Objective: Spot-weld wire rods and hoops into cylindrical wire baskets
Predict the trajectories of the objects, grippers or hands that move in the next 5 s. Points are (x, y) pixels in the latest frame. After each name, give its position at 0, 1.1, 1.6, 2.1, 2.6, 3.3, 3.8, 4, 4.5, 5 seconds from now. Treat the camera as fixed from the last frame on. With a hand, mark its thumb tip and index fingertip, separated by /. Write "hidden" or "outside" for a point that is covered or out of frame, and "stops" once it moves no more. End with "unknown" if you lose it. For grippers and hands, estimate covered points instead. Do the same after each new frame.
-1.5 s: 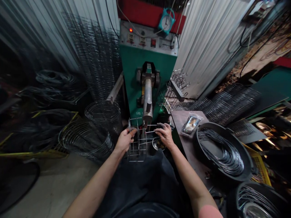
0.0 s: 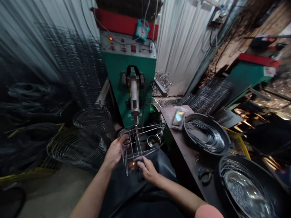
cylindrical wire basket with hoop handle: (135, 147) (119, 161) (111, 164) (115, 156) (127, 147) (132, 138) (131, 138) (132, 138) (130, 137) (131, 134)
left hand: (126, 137)/(127, 137) (114, 187)/(112, 167) (102, 188)/(103, 181) (101, 167)/(106, 163) (122, 146)/(121, 147) (127, 137)/(127, 138) unknown
right hand: (138, 163)/(134, 163) (175, 145)/(174, 142) (168, 142)/(165, 139) (156, 149)/(152, 148) (144, 135)/(143, 135) (145, 126)/(144, 127) (145, 127)/(144, 125) (147, 131)/(148, 129) (144, 129)/(146, 130) (144, 125)/(146, 127)

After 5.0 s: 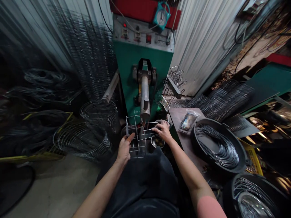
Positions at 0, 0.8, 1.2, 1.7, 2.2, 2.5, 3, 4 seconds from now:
cylindrical wire basket with hoop handle: (137, 136) (138, 135) (138, 137) (137, 136) (129, 147) (124, 169) outside (141, 205)
left hand: (134, 134)/(132, 135) (134, 128)/(133, 130) (134, 128)/(133, 131) (134, 128)/(133, 129) (118, 145)/(120, 147) (99, 157)/(113, 158) (110, 187)/(119, 150) (135, 145)/(137, 140)
right hand: (152, 127)/(154, 130) (151, 124)/(153, 126) (152, 124)/(154, 127) (152, 124)/(154, 127) (167, 140)/(168, 131) (173, 151)/(170, 148) (161, 173)/(160, 159) (154, 142)/(150, 135)

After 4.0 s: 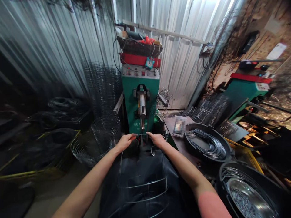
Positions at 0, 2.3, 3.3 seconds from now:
cylindrical wire basket with hoop handle: (143, 185) (141, 177) (136, 174)
left hand: (136, 138)/(138, 136) (137, 130)/(139, 130) (114, 185)/(121, 181)
right hand: (151, 137)/(147, 133) (147, 130)/(146, 130) (142, 175)/(141, 161)

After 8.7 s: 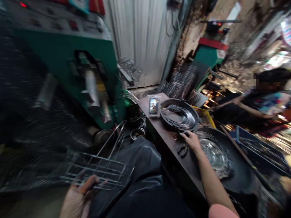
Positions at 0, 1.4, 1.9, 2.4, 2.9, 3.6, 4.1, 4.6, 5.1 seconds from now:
cylindrical wire basket with hoop handle: (98, 171) (91, 161) (87, 168) (89, 159) (90, 154) (89, 155) (89, 161) (99, 165) (96, 166)
small metal clip: (181, 134) (110, 126) (110, 133) (110, 126) (107, 122) hidden hidden hidden hidden
left hand: (97, 181)/(87, 171) (85, 166)/(82, 161) (104, 143)/(97, 135) (107, 133)/(103, 130) (105, 126)/(102, 127) (101, 125)/(97, 127) (95, 193)/(98, 173) (92, 197)/(93, 194) (88, 167)/(84, 170)
right hand: (180, 133)/(181, 136) (109, 126)/(112, 130) (109, 132)/(112, 137) (109, 126)/(112, 130) (107, 119)/(110, 123) (108, 148)/(110, 150) (116, 142)/(117, 147) (156, 138)/(155, 135) unknown

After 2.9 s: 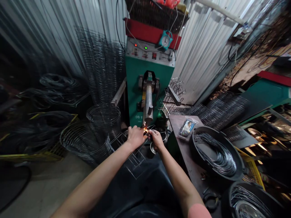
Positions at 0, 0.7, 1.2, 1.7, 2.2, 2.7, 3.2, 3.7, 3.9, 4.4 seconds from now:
cylindrical wire basket with hoop handle: (128, 154) (128, 155) (130, 164) (134, 171) (130, 170) (129, 163) (127, 169) (126, 162) (127, 160) (129, 156)
small metal clip: hidden hidden hidden hidden hidden hidden (154, 143) (152, 138) (151, 136) (149, 132)
left hand: (146, 135)/(143, 134) (144, 133)/(140, 132) (123, 199)/(133, 179) (121, 201)/(124, 199) (125, 168)/(121, 168) (127, 163)/(123, 163) (123, 173)/(121, 170) (125, 167)/(122, 163) (124, 165)/(122, 162) (124, 159)/(123, 157)
right hand: (149, 129)/(149, 133) (144, 157)/(142, 159) (155, 157)/(152, 161) (192, 173)/(190, 166) unknown

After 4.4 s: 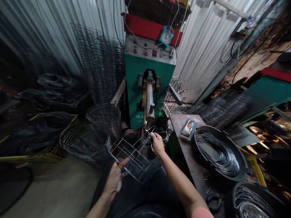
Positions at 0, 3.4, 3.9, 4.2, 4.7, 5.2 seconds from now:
cylindrical wire basket frame: (85, 140) (85, 140) (85, 140) (86, 142) (86, 146) (128, 168)
left hand: (125, 162)/(124, 160) (5, 192)/(2, 189) (101, 153)/(101, 145) (97, 146)/(95, 143) (73, 138)/(73, 137) (107, 146)/(105, 144)

